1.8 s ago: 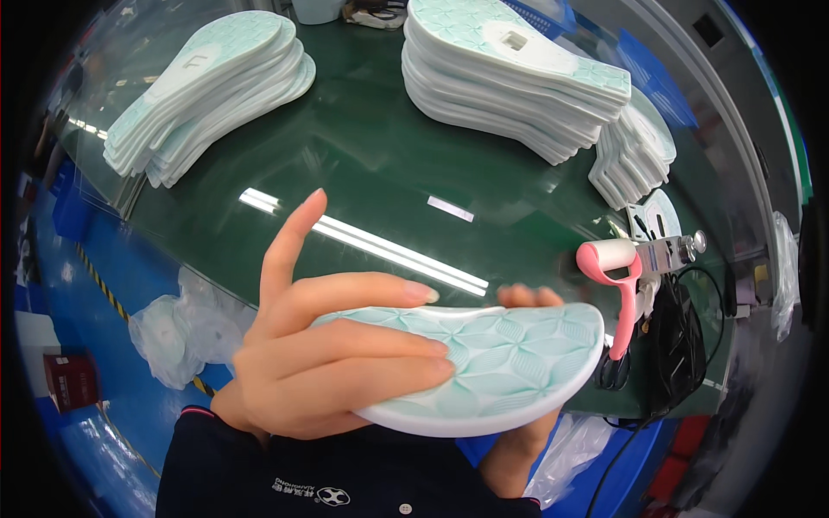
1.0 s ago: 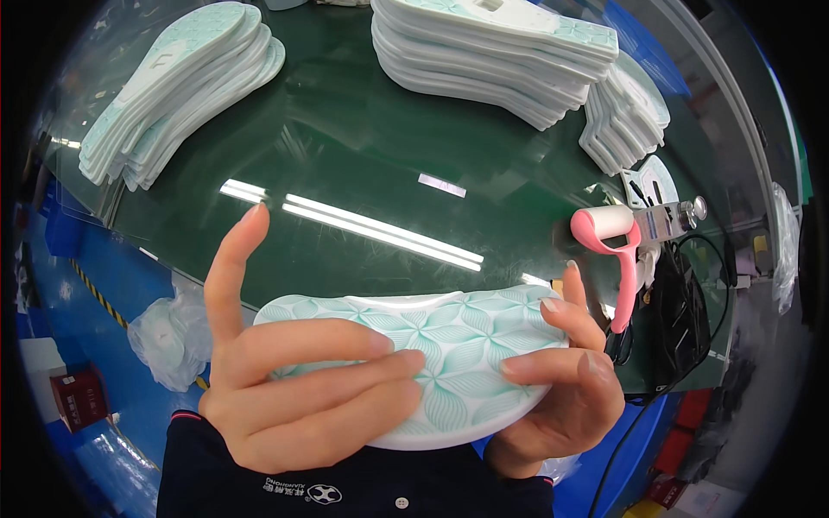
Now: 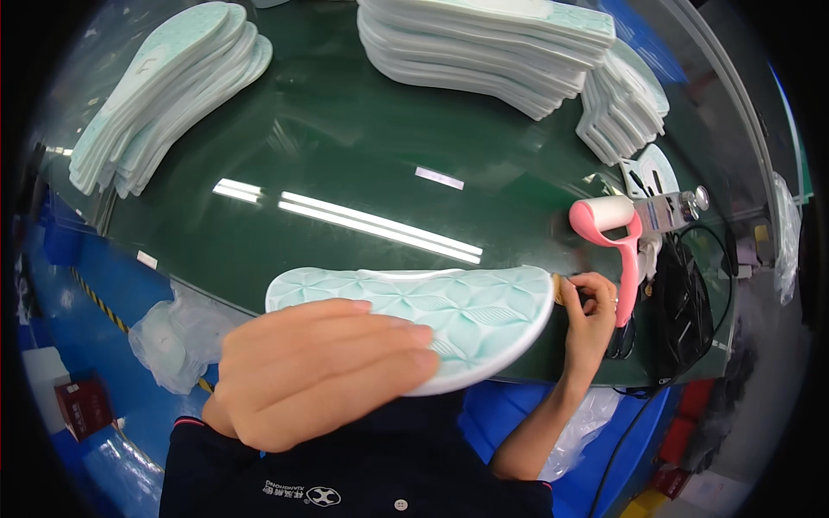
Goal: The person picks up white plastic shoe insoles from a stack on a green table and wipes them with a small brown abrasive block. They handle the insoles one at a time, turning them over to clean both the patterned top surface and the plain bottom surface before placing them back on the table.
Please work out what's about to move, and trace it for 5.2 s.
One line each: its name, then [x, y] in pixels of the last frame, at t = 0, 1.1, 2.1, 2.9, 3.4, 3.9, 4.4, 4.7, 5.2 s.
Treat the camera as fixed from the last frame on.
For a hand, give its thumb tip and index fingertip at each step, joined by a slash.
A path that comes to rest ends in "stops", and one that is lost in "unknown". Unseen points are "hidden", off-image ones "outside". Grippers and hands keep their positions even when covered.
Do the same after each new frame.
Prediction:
white plastic insole with teal leaf pattern: [421, 321] [420, 336] [416, 325] [420, 328] [429, 329] [426, 333] [429, 338] [429, 338] [431, 349]
small brown abrasive pad: [561, 290] [534, 459] [507, 438] [521, 425] [515, 439] [527, 425] [529, 432] [527, 432] [536, 436]
left hand: [399, 364]/[409, 351] [431, 407]/[440, 388] [437, 406]/[439, 376] [438, 400]/[445, 374] [439, 395]/[448, 373] [434, 388]/[446, 375] [436, 388]/[448, 376] [435, 389]/[447, 377] [420, 395]/[433, 380]
right hand: [569, 285]/[576, 282] [493, 448]/[547, 435] [448, 424]/[518, 430] [445, 435]/[516, 425] [436, 451]/[489, 440] [444, 440]/[504, 430] [444, 439]/[499, 431] [443, 437]/[494, 438] [496, 408]/[559, 412]

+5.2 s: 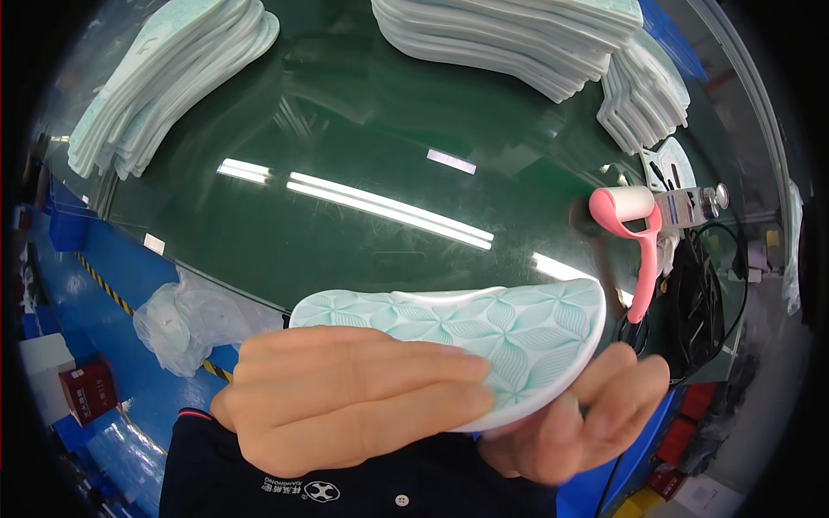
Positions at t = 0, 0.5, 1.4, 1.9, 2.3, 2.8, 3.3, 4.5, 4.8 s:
white plastic insole with teal leaf pattern: [451, 342] [461, 353] [468, 333] [488, 354] [497, 367] [479, 356] [485, 359] [492, 361] [493, 361]
small brown abrasive pad: [559, 443] [569, 449] [542, 388] [596, 455] [583, 461] [555, 443] [574, 459] [562, 443] [560, 440]
left hand: [435, 392]/[452, 378] [447, 404]/[466, 390] [447, 345]/[475, 317] [493, 398]/[516, 398] [505, 422]/[530, 413] [502, 437]/[525, 399] [484, 409]/[516, 402] [488, 412]/[509, 404] [484, 400]/[511, 399]
right hand: [518, 410]/[586, 418] [535, 460]/[590, 455] [497, 399]/[563, 390] [545, 454]/[615, 451] [531, 447]/[605, 456] [520, 421]/[586, 440] [506, 453]/[581, 461] [502, 431]/[569, 455] [481, 424]/[531, 454]

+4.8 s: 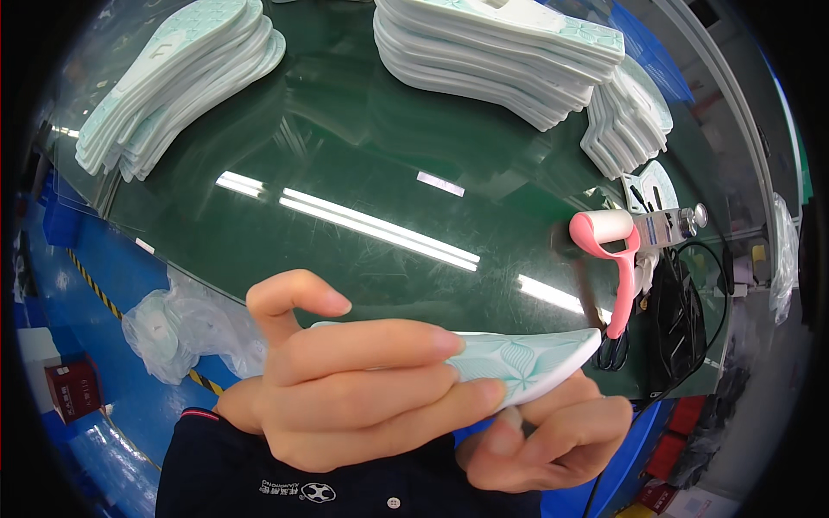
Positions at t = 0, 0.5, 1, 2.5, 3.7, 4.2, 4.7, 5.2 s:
white plastic insole with teal leaf pattern: [464, 359] [458, 356] [465, 360] [458, 351] [461, 353] [453, 351] [451, 350] [443, 360]
small brown abrasive pad: [528, 430] [557, 420] [543, 419] [534, 403] [505, 415] [513, 408] [521, 404] [540, 432]
left hand: [457, 392]/[480, 390] [469, 389]/[488, 389] [465, 398]/[482, 390] [459, 386]/[480, 377] [459, 391]/[473, 372] [450, 383]/[462, 369] [462, 382]/[473, 366] [468, 397]/[466, 384]
right hand: [457, 416]/[502, 442] [507, 406]/[553, 442] [477, 416]/[527, 436] [464, 393]/[518, 416] [448, 391]/[505, 414] [456, 383]/[509, 414] [458, 389]/[508, 418] [477, 436]/[540, 449]

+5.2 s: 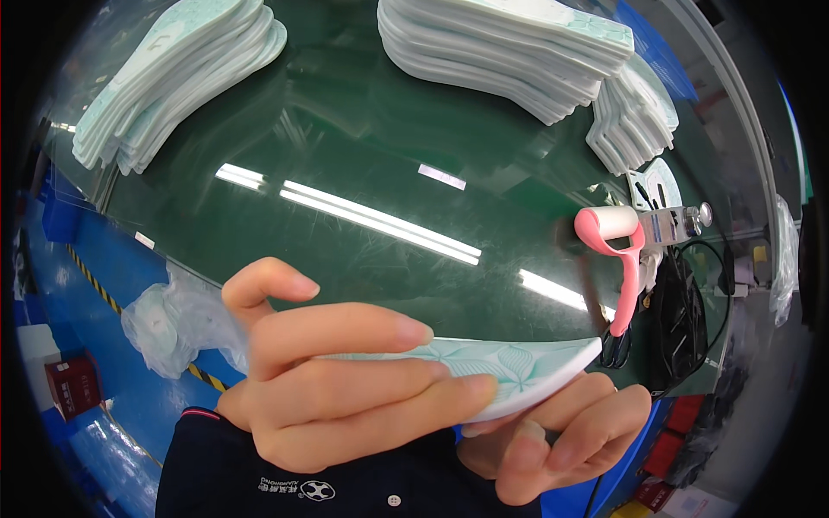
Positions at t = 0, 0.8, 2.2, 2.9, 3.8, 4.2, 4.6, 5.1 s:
white plastic insole with teal leaf pattern: [453, 363] [451, 353] [457, 351] [458, 346] [454, 351] [452, 347] [450, 341] [422, 302]
small brown abrasive pad: [552, 438] [506, 425] [553, 405] [530, 412] [515, 421] [538, 402] [507, 407] [539, 397]
left hand: [480, 402]/[478, 389] [461, 399]/[471, 386] [496, 397]/[495, 381] [479, 400]/[490, 380] [466, 394]/[475, 382] [477, 385]/[483, 376] [465, 375]/[473, 363] [354, 296]/[349, 277]
right hand: [487, 442]/[552, 454] [459, 410]/[507, 445] [489, 387]/[549, 413] [474, 382]/[530, 408] [459, 401]/[514, 426] [466, 388]/[519, 408] [472, 384]/[521, 408] [500, 417]/[566, 345]

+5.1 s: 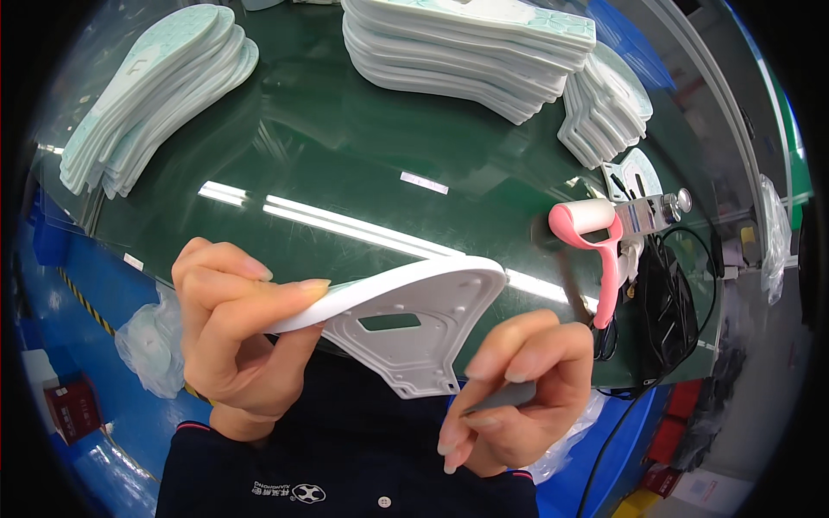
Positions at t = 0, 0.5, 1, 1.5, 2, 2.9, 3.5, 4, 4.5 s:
white plastic insole with teal leaf pattern: [389, 308] [374, 344] [374, 365] [373, 370] [382, 355] [385, 351] [386, 347] stops
small brown abrasive pad: [506, 396] [525, 396] [525, 437] [510, 462] [488, 464] [513, 431] [514, 425] [536, 400] [523, 414]
left hand: [326, 305]/[314, 287] [371, 363]/[362, 353] [392, 419]/[396, 405] [405, 419]/[406, 409] [420, 408]/[415, 393] [416, 394]/[412, 384] [423, 393]/[419, 381] [421, 398]/[419, 384] [416, 392]/[414, 378]
right hand: [470, 417]/[530, 344] [504, 408]/[544, 327] [531, 458]/[566, 398] [443, 447]/[512, 434] [448, 407]/[497, 424] [455, 398]/[504, 399] [436, 391]/[500, 373] [459, 391]/[519, 372] [444, 383]/[506, 375]

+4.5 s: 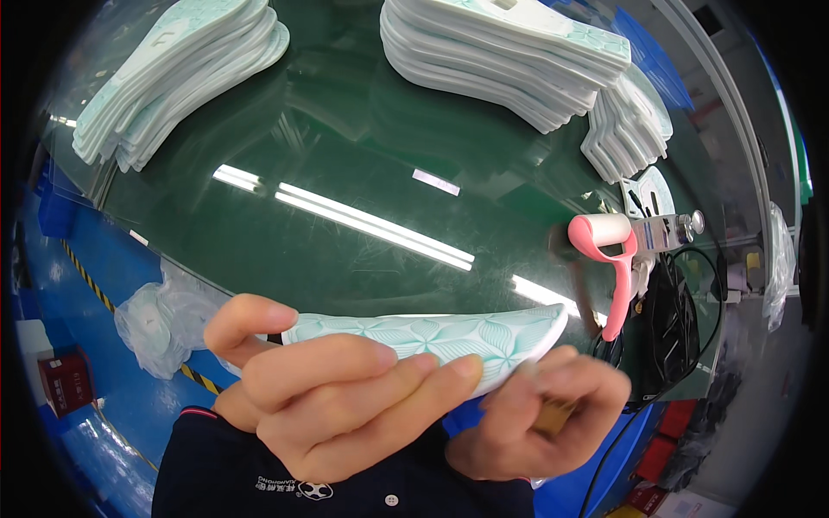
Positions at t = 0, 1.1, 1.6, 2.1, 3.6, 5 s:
white plastic insole with teal leaf pattern: [427, 343] [422, 337] [424, 374] [430, 361] [436, 388] [435, 361]
small brown abrasive pad: [553, 414] [572, 386] [583, 448] [573, 419] hidden [561, 437]
left hand: [447, 391]/[451, 377] [444, 389]/[445, 372] [467, 410]/[451, 402] [462, 401]/[461, 399] [466, 424]/[468, 421] [461, 397]/[459, 389]
right hand: [477, 383]/[540, 377] [525, 362]/[587, 356] [562, 424]/[599, 420] [537, 403]/[570, 400] [537, 472]/[599, 438] [492, 399]/[547, 410]

